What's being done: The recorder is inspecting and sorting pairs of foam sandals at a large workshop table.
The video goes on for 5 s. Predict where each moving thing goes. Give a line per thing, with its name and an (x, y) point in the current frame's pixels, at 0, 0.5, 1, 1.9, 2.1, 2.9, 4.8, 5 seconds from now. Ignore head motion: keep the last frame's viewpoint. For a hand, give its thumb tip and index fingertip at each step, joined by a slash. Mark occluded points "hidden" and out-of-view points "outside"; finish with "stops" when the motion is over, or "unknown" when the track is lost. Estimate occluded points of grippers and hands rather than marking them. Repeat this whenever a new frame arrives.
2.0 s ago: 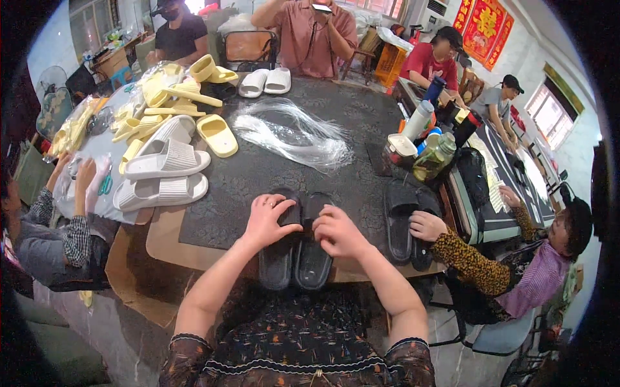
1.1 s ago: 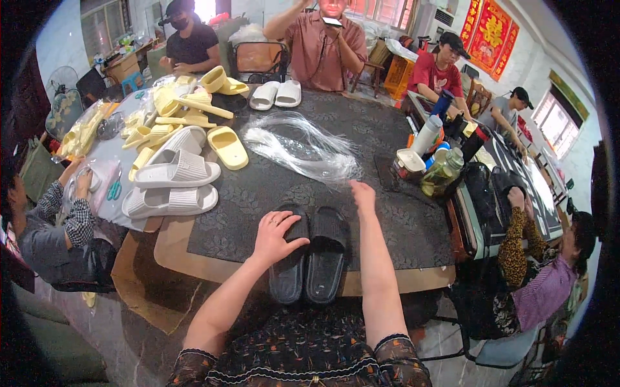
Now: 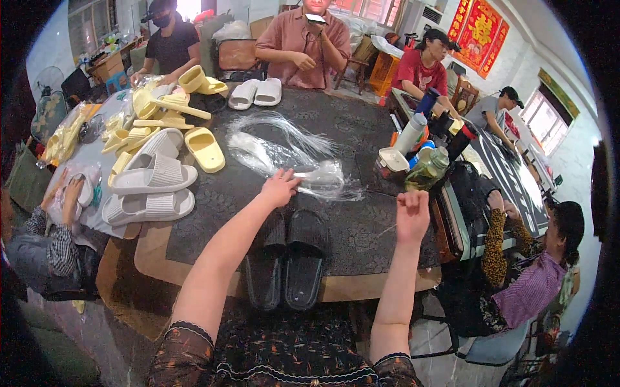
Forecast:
single clear plastic tie: (389, 227) (406, 238) (337, 241) (273, 272) (271, 267) (269, 228) (303, 232) (300, 229)
left hand: (295, 194)/(300, 178) (298, 187)/(297, 170) (332, 268)/(329, 266) (262, 269)/(261, 266) (255, 250)/(255, 244) (267, 215)/(260, 216) (309, 210)/(301, 208) (305, 215)/(297, 212)
right hand: (427, 193)/(422, 201) (457, 211)/(448, 219) (391, 203)/(382, 215) (283, 283)/(285, 284) (283, 286)/(286, 286) (268, 244)/(276, 249) (299, 253)/(301, 256) (301, 242)/(303, 241)

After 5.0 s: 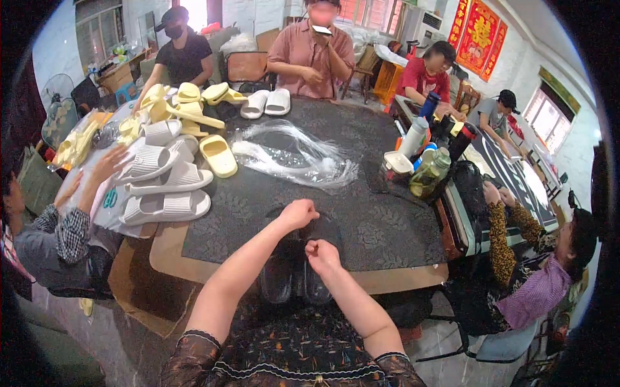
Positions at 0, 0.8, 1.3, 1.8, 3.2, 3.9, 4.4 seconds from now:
single clear plastic tie: (313, 229) (310, 218) (307, 207) (307, 210) (307, 213) (303, 219) (310, 215)
light gray foam sandal (left foot): (150, 164) (150, 164) (150, 164) (150, 164) (150, 164) (150, 164) (162, 149)
light gray foam sandal (right foot): (162, 132) (162, 132) (162, 132) (162, 132) (162, 132) (162, 132) (173, 127)
left hand: (317, 215)/(310, 214) (305, 202)/(307, 204) (298, 202)/(303, 199) (300, 207)/(302, 195) (305, 214)/(305, 204) (298, 199)/(294, 188) (160, 151)/(138, 149)
right hand: (314, 241)/(315, 240) (319, 235)/(322, 230) (312, 210)/(311, 210) (310, 211)/(309, 210) (312, 214)/(313, 214) (308, 230)/(312, 229) (302, 265)/(319, 257)

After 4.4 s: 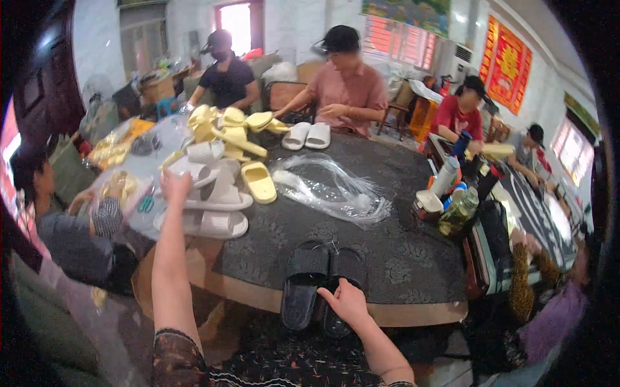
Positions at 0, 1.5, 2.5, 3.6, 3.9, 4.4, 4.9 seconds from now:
black foam sandal (left foot): (303, 283) (426, 266) (426, 266) hidden hidden hidden hidden
black foam sandal (right foot): (345, 289) (448, 262) (448, 262) hidden hidden hidden hidden
light gray foam sandal (left foot): (191, 173) (288, 275) (302, 286) stops
light gray foam sandal (right foot): (203, 153) (340, 275) (339, 285) stops
left hand: (187, 174)/(165, 170) (296, 274)/(301, 248) (314, 250)/(311, 240) (327, 234)/(325, 232) stops
right hand: (322, 291)/(339, 285) (353, 278)/(364, 253) (354, 280)/(362, 260) (336, 231)/(336, 232) stops

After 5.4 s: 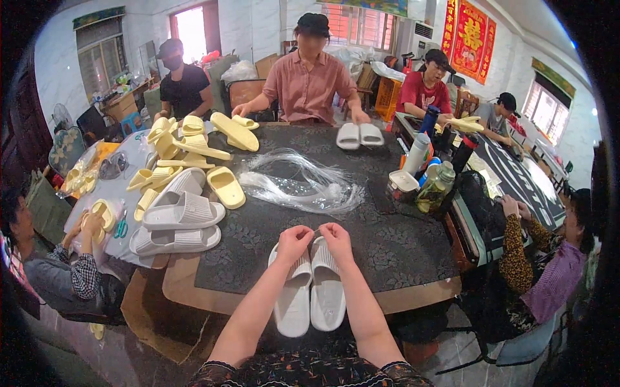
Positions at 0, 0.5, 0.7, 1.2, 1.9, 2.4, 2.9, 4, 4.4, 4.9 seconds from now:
left hand: (312, 233)/(310, 232) (313, 233)/(311, 231) (313, 234)/(311, 232) (314, 234)/(312, 232) (314, 233)/(312, 232) (313, 233)/(312, 232) (315, 230)/(313, 229) (308, 229)/(307, 228) (298, 225)/(301, 224) (160, 198)/(138, 186)
right hand: (324, 227)/(322, 226) (326, 227)/(325, 228) (320, 229)/(319, 230) (324, 227)/(323, 228) (322, 229)/(321, 229) (320, 230)/(319, 230) (327, 227)/(327, 226) (307, 277)/(320, 276) stops

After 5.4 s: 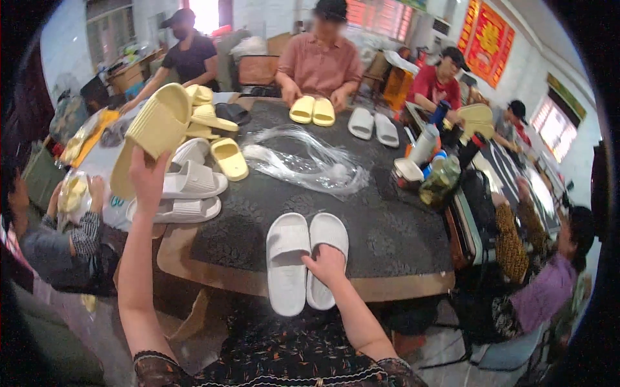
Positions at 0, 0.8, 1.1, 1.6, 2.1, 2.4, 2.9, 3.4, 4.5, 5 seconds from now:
light gray foam sandal (left foot): (288, 263) (397, 250) stops
light gray foam sandal (right foot): (326, 260) (425, 242) (426, 248) stops
yellow foam sandal (left foot): (150, 135) (262, 244) (266, 245) (288, 263) stops
yellow foam sandal (right foot): (171, 111) (328, 255) (327, 256) (329, 256) (325, 260) (328, 260) (326, 263) stops
left hand: (166, 152)/(154, 144) (321, 269)/(318, 254) (266, 245)/(266, 214) (277, 264)/(273, 239) (298, 224)/(286, 222) (298, 228)/(288, 221) (298, 218)/(295, 217) (312, 211)/(313, 210) stops
right hand: (304, 257)/(317, 258) (411, 246)/(423, 242) (341, 268)/(357, 243) (345, 254)/(342, 236) (344, 258)/(342, 239) (345, 259)/(346, 239) (340, 260)/(346, 243) (319, 209)/(323, 204) (324, 208)/(324, 208) (319, 210)/(318, 210)

